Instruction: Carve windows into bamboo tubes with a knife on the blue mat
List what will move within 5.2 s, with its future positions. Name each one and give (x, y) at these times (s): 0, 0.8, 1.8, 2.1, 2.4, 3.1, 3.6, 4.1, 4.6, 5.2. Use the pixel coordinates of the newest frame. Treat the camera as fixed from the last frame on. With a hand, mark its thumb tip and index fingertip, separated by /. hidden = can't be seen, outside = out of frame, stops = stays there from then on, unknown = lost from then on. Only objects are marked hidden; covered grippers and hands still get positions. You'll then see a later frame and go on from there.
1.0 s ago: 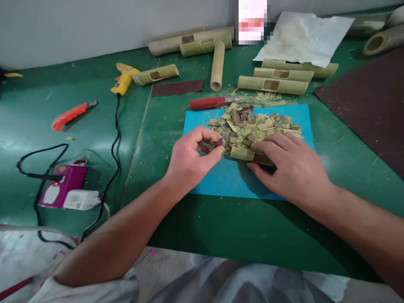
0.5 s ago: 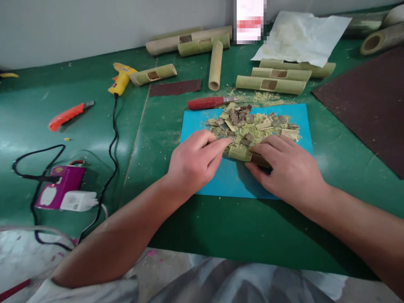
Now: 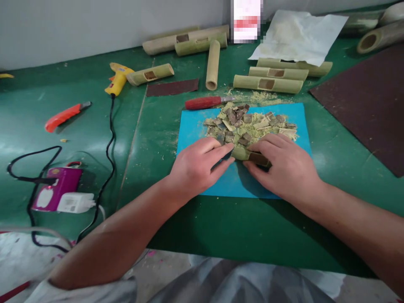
short green bamboo tube with a window: (249, 155) (249, 155) (249, 155) (248, 156) (248, 155) (244, 160) stops
small folded piece of dark sandpaper: (222, 158) (231, 158) hidden hidden hidden (215, 152) (214, 157) (213, 157) (209, 157) (210, 156)
left hand: (220, 158)/(223, 147) (221, 157)/(223, 149) (223, 157)/(226, 151) (223, 156)/(226, 150) (220, 160)/(223, 152) (214, 152)/(217, 150) (215, 159)/(215, 158) (219, 161)/(215, 160) (218, 161)/(212, 164) (219, 160)/(212, 163)

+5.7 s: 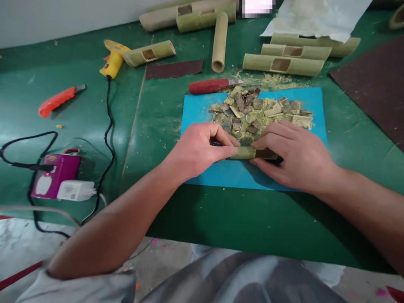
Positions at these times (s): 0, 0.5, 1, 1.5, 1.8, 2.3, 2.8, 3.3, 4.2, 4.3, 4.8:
short green bamboo tube with a window: (254, 153) (255, 153) (255, 152) (257, 151) (257, 155) (257, 155) (275, 149) stops
small folded piece of dark sandpaper: (217, 144) (218, 142) (223, 141) (239, 145) (237, 146) (236, 148) (250, 145) (248, 147) (254, 146) stops
left hand: (227, 150)/(219, 153) (228, 148)/(219, 151) (228, 141)/(222, 145) (237, 145)/(245, 138) (237, 147)/(240, 149) (237, 149)/(238, 150) (230, 146)/(242, 130) (232, 145)/(237, 146) (240, 147)/(245, 146) (241, 149)/(246, 144) (240, 150)/(241, 152)
right hand: (244, 156)/(244, 155) (243, 155)/(246, 154) (242, 155)/(245, 152) (245, 156)/(250, 149) (241, 156)/(247, 155) (238, 157)/(245, 156) (251, 147)/(245, 144) (246, 155)/(243, 149) (252, 151)/(247, 150) stops

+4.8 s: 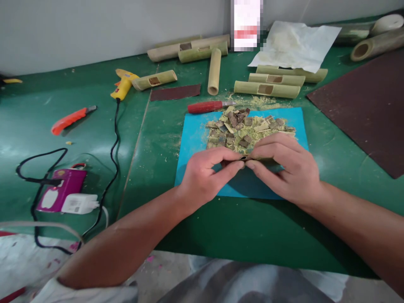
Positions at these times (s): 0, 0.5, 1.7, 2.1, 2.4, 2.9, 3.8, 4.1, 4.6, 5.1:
small folded piece of dark sandpaper: (242, 158) (243, 160) (250, 161) (252, 160) (253, 159) (256, 153) (247, 162) stops
left hand: (231, 161)/(232, 164) (230, 162)/(233, 162) (233, 164)/(241, 165) (234, 165)/(244, 166) (235, 166)/(245, 167) (235, 168)/(250, 162) (234, 163)/(238, 158) (226, 157)/(233, 157) (232, 162)/(235, 158) (231, 163)/(235, 163)
right hand: (239, 161)/(237, 162) (238, 161)/(238, 166) (237, 167)/(238, 172) (236, 168)/(239, 170) (234, 169)/(241, 172) (242, 163)/(246, 165) (239, 163)/(245, 168) (238, 166)/(242, 167) (241, 164)/(246, 169) (239, 163)/(241, 171)

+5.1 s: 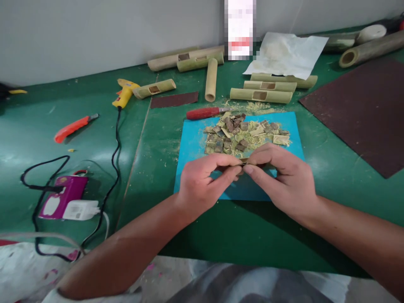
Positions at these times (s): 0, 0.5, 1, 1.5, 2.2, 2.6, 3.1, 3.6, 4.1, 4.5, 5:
small folded piece of dark sandpaper: (242, 165) (243, 166) (242, 169) (240, 169) (241, 167) (242, 165) (209, 149) (213, 153) (212, 153) (212, 153) (210, 160)
left hand: (227, 167)/(230, 167) (228, 168)/(231, 166) (227, 168)/(234, 171) (233, 172)/(235, 168) (227, 168)/(228, 172) (232, 169)/(229, 166) (209, 151)/(213, 142) (211, 152)/(216, 149) (210, 150)/(212, 150) (208, 151)/(210, 151) (213, 156)/(217, 156)
right hand: (234, 166)/(237, 174) (238, 166)/(239, 175) (233, 168)/(240, 180) (236, 166)/(238, 175) (235, 170)/(236, 175) (234, 166)/(238, 174) (239, 164)/(239, 155) (237, 170)/(241, 167) (237, 171)/(236, 166) (236, 173)/(235, 171) (236, 173)/(235, 173)

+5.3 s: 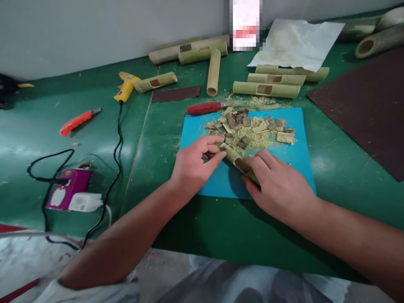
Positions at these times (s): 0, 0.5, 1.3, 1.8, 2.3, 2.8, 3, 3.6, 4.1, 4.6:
left hand: (212, 153)/(213, 142) (208, 149)/(208, 151) (212, 150)/(215, 154) (212, 150)/(213, 154) (213, 149)/(212, 154) (211, 148)/(210, 154) stops

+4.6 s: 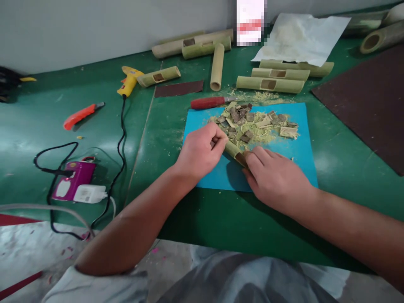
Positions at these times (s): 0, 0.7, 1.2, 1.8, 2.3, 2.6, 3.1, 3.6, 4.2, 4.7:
small folded piece of dark sandpaper: (214, 142) (212, 142) (216, 140) (214, 140) (214, 143) (218, 141) (213, 145) (222, 143) (218, 147) (220, 148)
left hand: (211, 141)/(210, 145) (211, 141)/(210, 146) (208, 141)/(209, 148) (210, 140)/(210, 146) (211, 141)/(211, 147) (211, 141)/(212, 148) (212, 142)/(211, 148) (214, 144)/(214, 150) (215, 145)/(214, 151) (216, 147)/(215, 152)

